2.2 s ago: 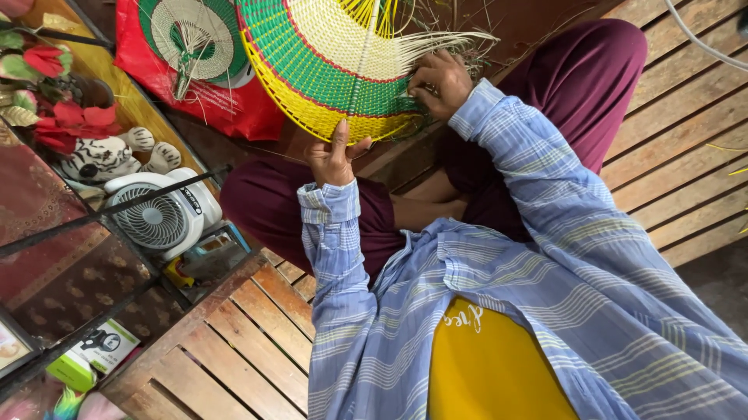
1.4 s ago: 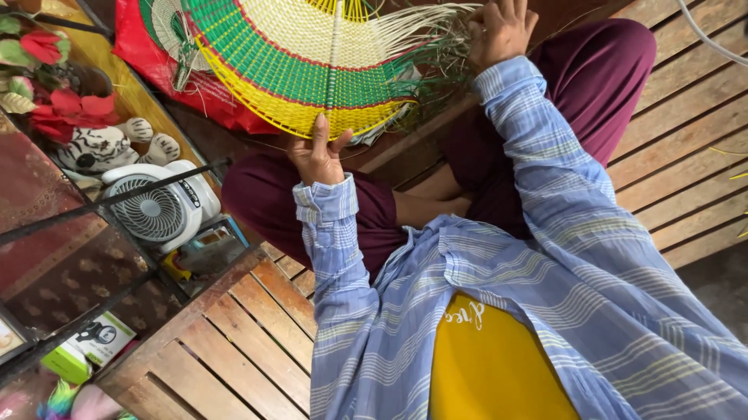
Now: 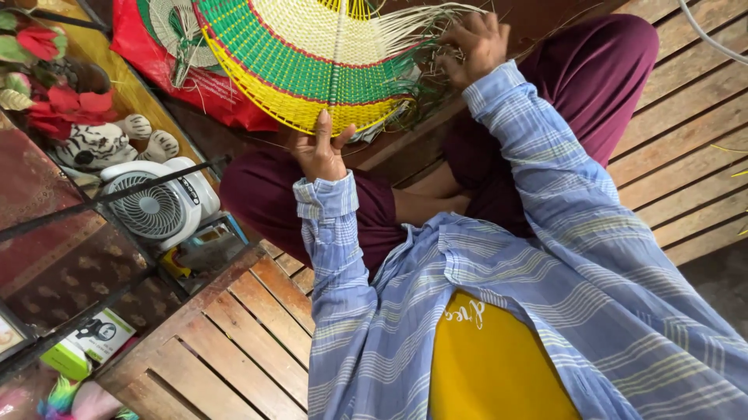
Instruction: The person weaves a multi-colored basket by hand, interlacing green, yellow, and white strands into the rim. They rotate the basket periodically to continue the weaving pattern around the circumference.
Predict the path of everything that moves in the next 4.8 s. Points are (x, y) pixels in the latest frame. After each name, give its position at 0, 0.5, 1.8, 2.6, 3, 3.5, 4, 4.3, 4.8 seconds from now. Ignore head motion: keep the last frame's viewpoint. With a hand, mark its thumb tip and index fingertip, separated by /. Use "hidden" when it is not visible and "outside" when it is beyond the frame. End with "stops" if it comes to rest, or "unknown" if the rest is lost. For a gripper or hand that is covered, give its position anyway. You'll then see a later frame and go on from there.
yellow, green and white woven basket piece: (331, 41) (348, 37) (344, 39) (337, 44) (342, 44) (351, 44) (356, 47) (356, 47) (324, 49)
left hand: (323, 117)/(312, 104) (335, 115)/(326, 101) (331, 116)/(326, 105) (328, 116)/(320, 105) (330, 114)/(319, 102) (336, 117)/(329, 105) (341, 116)/(338, 107) (340, 116)/(335, 104) (318, 119)/(308, 107)
right hand: (437, 58)/(445, 42) (411, 82)/(412, 77) (406, 89)/(410, 79) (446, 56)/(456, 51) (412, 90)/(412, 81) (410, 94)/(407, 86) (412, 95)/(414, 93) (414, 88)/(420, 84) (453, 49)/(459, 36)

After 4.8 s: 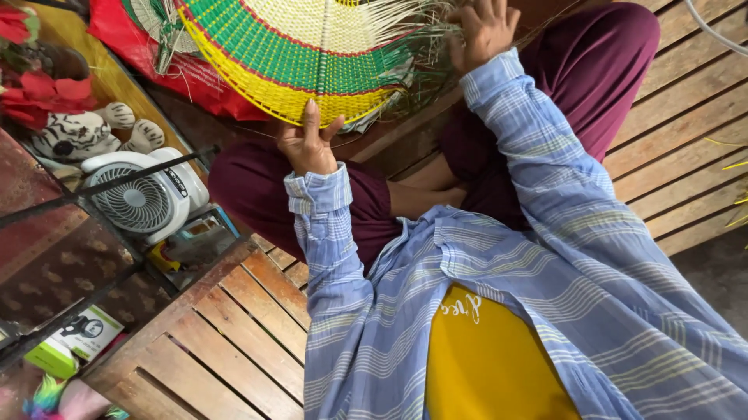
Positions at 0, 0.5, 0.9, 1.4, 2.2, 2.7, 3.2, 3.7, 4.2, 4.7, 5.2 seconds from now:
yellow, green and white woven basket piece: (316, 33) (341, 33) (345, 24) (316, 25) (325, 25) (332, 26) (306, 25) (336, 28) (326, 25) (325, 23) (332, 17)
left hand: (310, 107)/(300, 95) (327, 104)/(319, 91) (327, 103)/(322, 94) (305, 102)/(295, 93) (314, 102)/(300, 89) (320, 103)/(308, 90) (300, 105)/(285, 92) (321, 103)/(308, 89) stops
right hand: (451, 35)/(456, 21) (395, 87)/(399, 77) (401, 86)/(408, 83) (446, 42)/(450, 35) (398, 73)/(406, 71) (410, 71)/(414, 70) (446, 35)/(453, 25) (394, 88)/(396, 81) (419, 60)/(426, 59) (395, 86)/(399, 79) (397, 82)/(403, 80)

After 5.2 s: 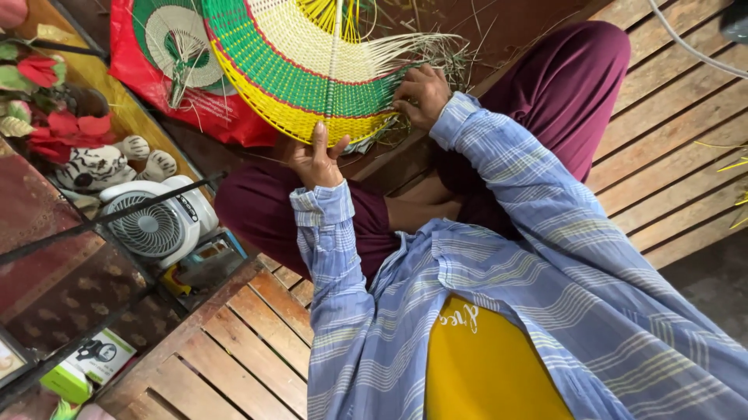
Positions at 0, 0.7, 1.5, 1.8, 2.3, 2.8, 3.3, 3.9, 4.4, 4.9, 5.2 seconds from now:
yellow, green and white woven basket piece: (327, 49) (329, 67) (303, 112) (306, 112) (330, 83) (379, 31) (352, 57) (336, 43) (338, 60) stops
left hand: (318, 128)/(310, 119) (333, 126)/(324, 121) (323, 151)/(302, 136) (331, 161)/(306, 146) (344, 130)/(333, 120) (250, 81)/(209, 51) (332, 81)/(357, 75) (348, 85)/(343, 75) (343, 99)/(346, 99) (349, 98)/(352, 103) (349, 100)/(351, 107)
right hand: (392, 104)/(398, 102) (379, 163)/(367, 106) (392, 145)/(369, 127) (394, 153)/(376, 129) (396, 143)/(384, 100) (457, 69)/(434, 50) (405, 70)/(392, 60) (439, 84)/(417, 55) (425, 77)/(412, 62) (422, 77)/(412, 67) (422, 79)/(413, 69)

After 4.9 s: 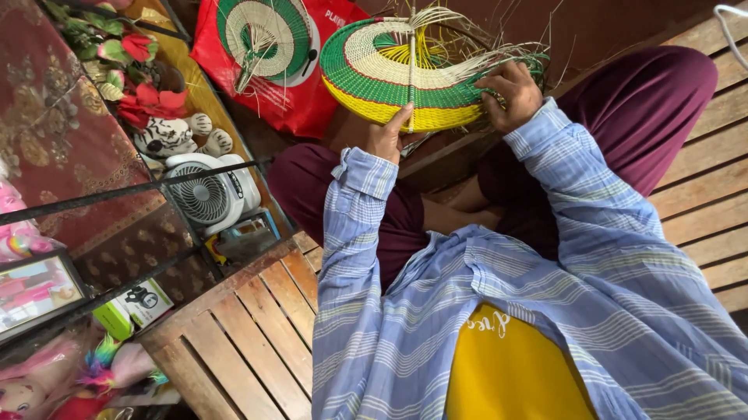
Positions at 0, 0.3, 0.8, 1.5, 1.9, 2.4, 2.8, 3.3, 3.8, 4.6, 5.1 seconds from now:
yellow, green and white woven basket piece: (411, 68) (411, 67) (408, 52) (401, 45) (400, 44) (397, 46) (491, 54) (437, 20) (446, 53) (446, 4) (417, 10)
left hand: (411, 106)/(414, 111) (412, 107)/(412, 114) (411, 107)/(414, 115) (407, 104)/(410, 120) (406, 106)/(409, 107) (404, 105)/(406, 109) (413, 100)/(433, 86) (389, 92)/(354, 59) (415, 100)/(413, 84) (406, 104)/(391, 86) (424, 99)/(418, 100)
right hand: (486, 94)/(477, 83) (485, 95)/(477, 85) (482, 89)/(480, 82) (493, 84)/(494, 81) (486, 83)/(484, 91) (484, 88)/(479, 99) (565, 32)/(549, 15) (485, 93)/(484, 86) (463, 94)/(466, 69) unknown

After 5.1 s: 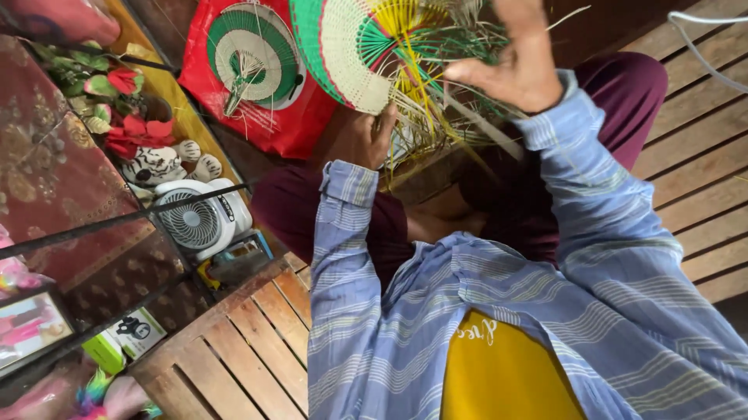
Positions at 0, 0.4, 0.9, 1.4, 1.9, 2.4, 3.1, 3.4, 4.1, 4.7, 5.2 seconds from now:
yellow, green and white woven basket piece: (380, 29) (377, 34) (321, 42) (329, 42) (345, 42) (344, 46) (361, 45) (360, 43) (335, 45) (359, 49) (407, 99)
left hand: (394, 111)/(389, 112) (390, 107)/(386, 98) (364, 113)/(371, 133) (388, 106)/(384, 98) (393, 112)/(387, 117) (380, 111)/(380, 136) (392, 114)/(383, 102) (393, 113)/(389, 108) (367, 111)/(375, 104) (381, 116)/(376, 111) (344, 105)/(351, 105)

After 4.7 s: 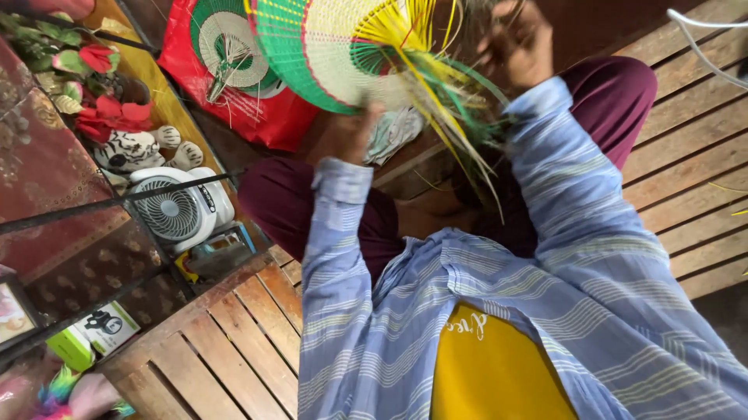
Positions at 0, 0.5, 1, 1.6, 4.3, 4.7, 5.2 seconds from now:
yellow, green and white woven basket piece: (356, 35) (405, 90) (333, 47) (393, 68) (390, 84) (379, 61) (375, 51)
left hand: (377, 106)/(371, 101) (340, 92)/(347, 93) (279, 94)/(279, 78) (335, 90)/(338, 80) (325, 100)/(326, 101) (314, 94)/(317, 91) (365, 110)/(360, 93)
right hand: (494, 22)/(493, 27) (523, 52)/(528, 61) unknown

